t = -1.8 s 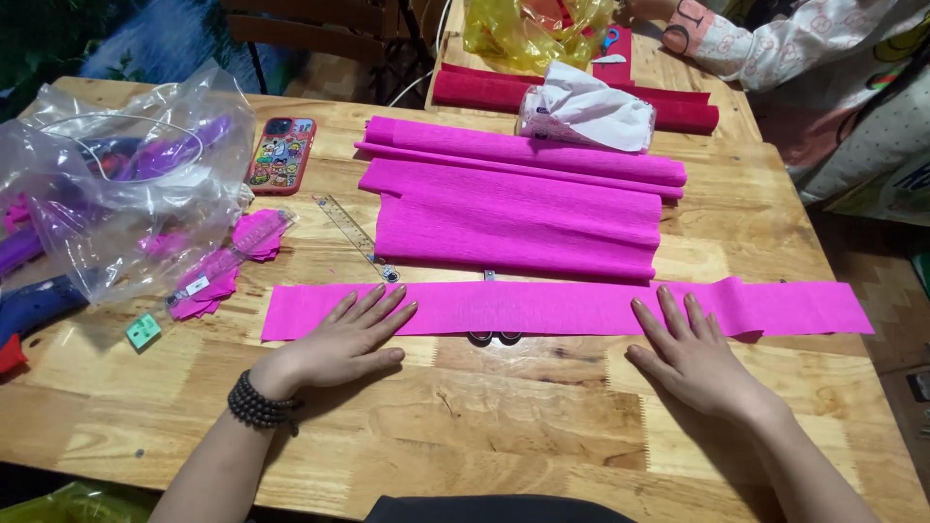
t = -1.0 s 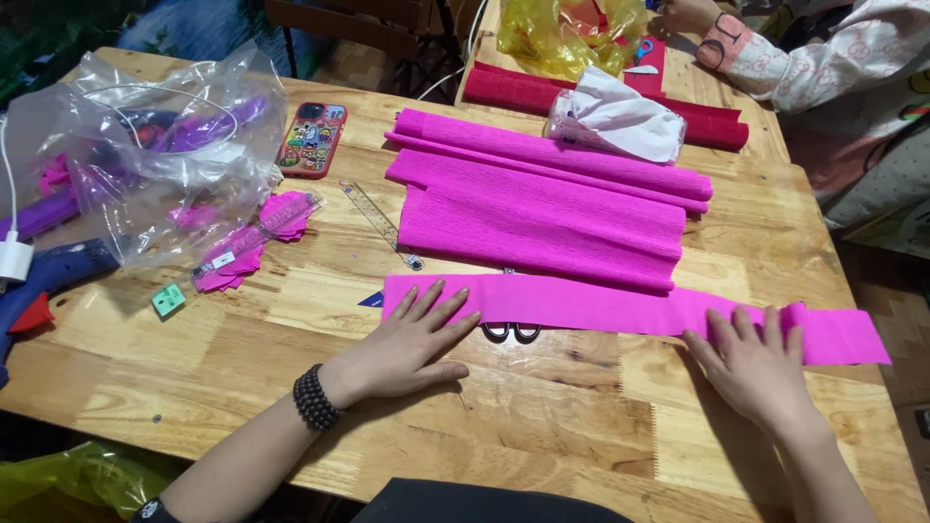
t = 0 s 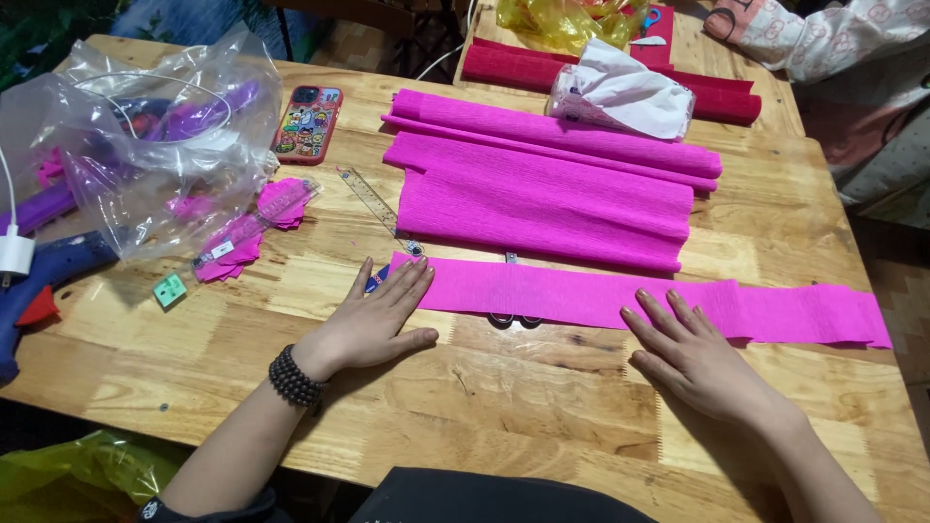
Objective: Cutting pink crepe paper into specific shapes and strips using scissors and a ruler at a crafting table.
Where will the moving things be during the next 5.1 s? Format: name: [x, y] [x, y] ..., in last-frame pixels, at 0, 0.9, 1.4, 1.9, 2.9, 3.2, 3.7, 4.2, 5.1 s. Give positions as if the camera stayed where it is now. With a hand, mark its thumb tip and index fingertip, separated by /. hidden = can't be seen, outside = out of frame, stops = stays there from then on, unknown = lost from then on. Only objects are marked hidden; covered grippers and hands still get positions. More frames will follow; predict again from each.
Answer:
long pink crepe paper strip: [628, 301] [618, 299] [599, 303] [576, 299] [544, 295] [542, 293] [526, 287] [490, 287] [467, 288]
left hand: [437, 337]/[434, 271] [431, 338]/[421, 273] [464, 327]/[463, 262] [431, 327]/[436, 281] [426, 328]/[441, 284] [409, 329]/[424, 283] [480, 339]/[484, 280] [482, 346]/[480, 286] [449, 315]/[441, 263]
right hand: [636, 362]/[622, 312] [612, 364]/[603, 315] [611, 363]/[607, 311] [626, 359]/[625, 309] [628, 347]/[637, 298] [633, 342]/[640, 295] [619, 341]/[636, 296] [611, 340]/[630, 296] [613, 348]/[631, 299]

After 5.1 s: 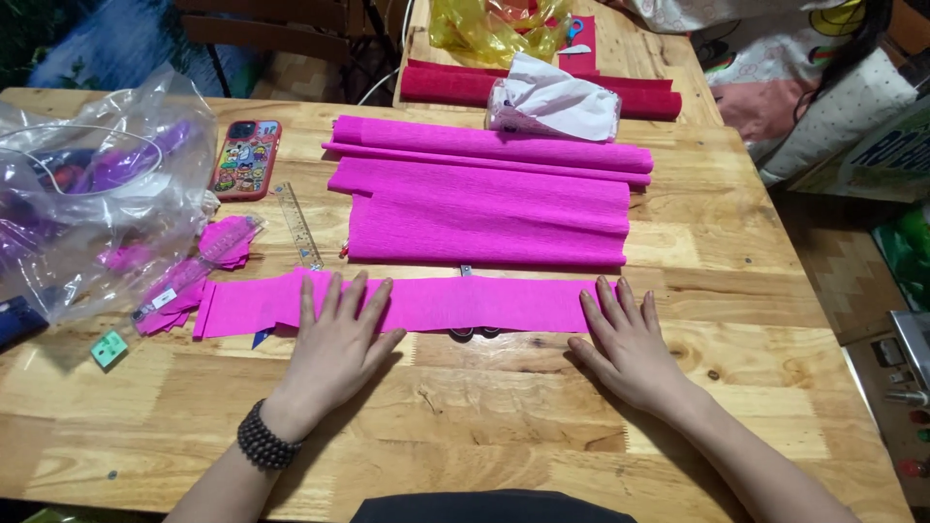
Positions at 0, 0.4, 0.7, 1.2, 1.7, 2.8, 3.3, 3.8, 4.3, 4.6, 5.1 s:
long pink crepe paper strip: [421, 304] [405, 305] [400, 306] [405, 304] [402, 306] [389, 327] [391, 396] [403, 395] [408, 399] [424, 383] [431, 386]
left hand: [404, 334]/[392, 282] [430, 354]/[424, 304] [450, 365]/[446, 303] [424, 362]/[424, 304] [443, 380]/[448, 313] [425, 369]/[434, 335] [453, 359]/[454, 294] [566, 338]/[581, 280] [534, 304]/[559, 277] [520, 287]/[545, 271] [499, 296]/[524, 291]
right hand: [570, 345]/[582, 295] [567, 355]/[575, 304] [558, 357]/[555, 306] [563, 350]/[574, 299] [561, 353]/[561, 300] [563, 353]/[560, 314] [583, 318]/[584, 311] [602, 305]/[598, 301] [586, 325]/[589, 288] [540, 316]/[540, 290] [530, 310]/[519, 304]

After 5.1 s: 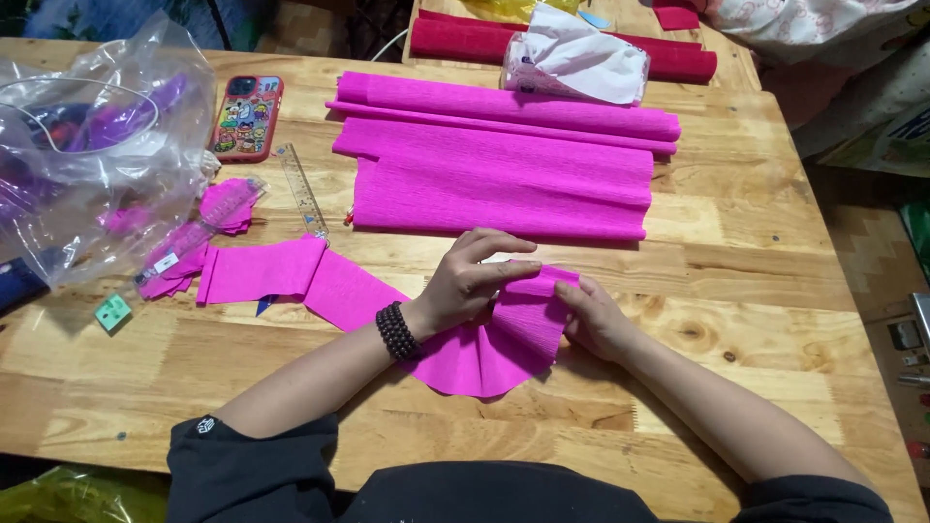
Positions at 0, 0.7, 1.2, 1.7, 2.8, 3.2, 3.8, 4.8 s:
long pink crepe paper strip: [439, 360] [443, 361] [444, 361] [445, 360] [411, 361] [430, 347] [413, 354] [405, 354]
small clear plastic ruler: [304, 190] [304, 190] [304, 190] [304, 190] [304, 190] [302, 160] [307, 150] [316, 174]
left hand: [512, 270]/[540, 266] [517, 267]/[509, 205] [503, 251]/[504, 202] [507, 249]/[511, 213] [412, 369]/[441, 325] [321, 191]/[306, 191] [317, 187]/[305, 170] [296, 205]/[282, 190]
right hand: [544, 285]/[532, 278] [544, 285]/[537, 254] [545, 285]/[535, 264] [539, 293]/[530, 258] [592, 325]/[583, 292] [601, 345]/[590, 321] [603, 333]/[591, 301] [596, 325]/[584, 293]

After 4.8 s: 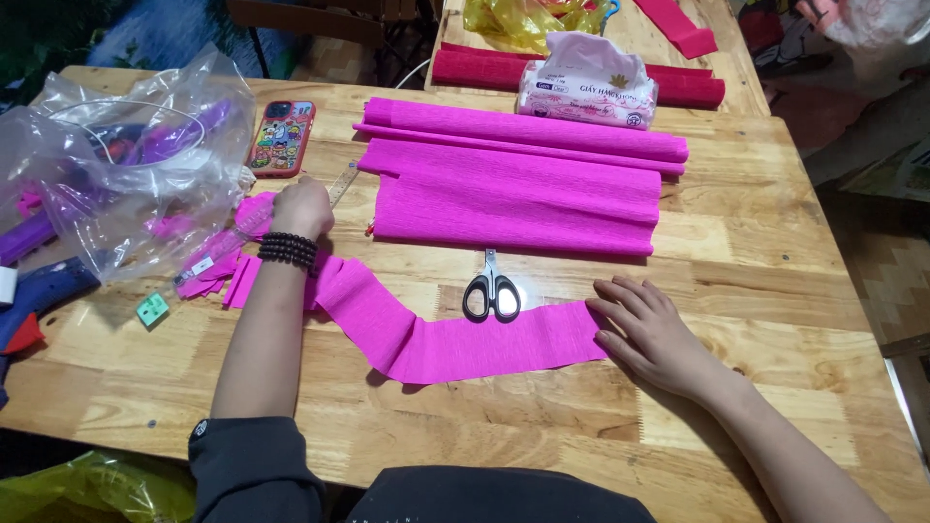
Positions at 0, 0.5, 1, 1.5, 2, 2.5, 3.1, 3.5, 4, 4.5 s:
long pink crepe paper strip: [414, 350] [412, 351] [421, 345] [473, 346] [417, 336] [407, 327] [409, 324] [411, 324] [406, 324] [405, 317]
small clear plastic ruler: [340, 189] [339, 167] [372, 198] [453, 254] [568, 333] [542, 348] [548, 306] [539, 352] [555, 343] [556, 365]
red and clear pen: [369, 228] [369, 228] [360, 225] [492, 259] [678, 307] [647, 324] [660, 330] [630, 353] [626, 344] [632, 375]
left hand: [321, 217]/[309, 202] [335, 206]/[324, 194] [344, 237]/[327, 239] [495, 297]/[470, 300] [566, 353]/[554, 323] [510, 355]/[531, 331] [512, 349]/[538, 331] [553, 411]/[581, 378] [512, 360]/[518, 348] [521, 368]/[531, 359]
right hand: [600, 335]/[588, 303] [597, 334]/[587, 302] [605, 327]/[600, 284] [592, 367]/[595, 312] [644, 310]/[644, 305] [621, 321]/[629, 329] [608, 335]/[620, 318] [597, 359]/[626, 364] [605, 375]/[612, 353] [616, 413]/[602, 371]

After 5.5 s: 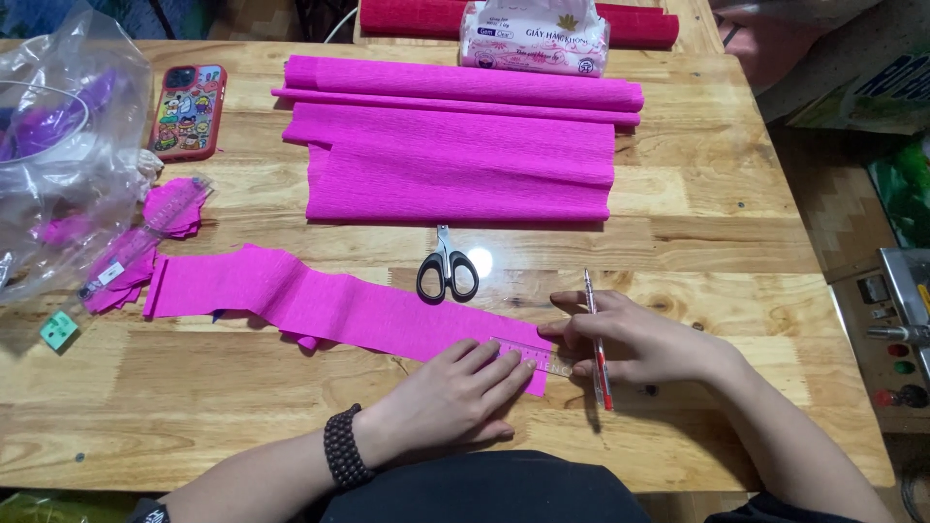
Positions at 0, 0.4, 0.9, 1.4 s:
right hand: [574, 373]/[544, 342] [575, 365]/[573, 352] [575, 358]/[586, 350] [577, 360]/[586, 352]

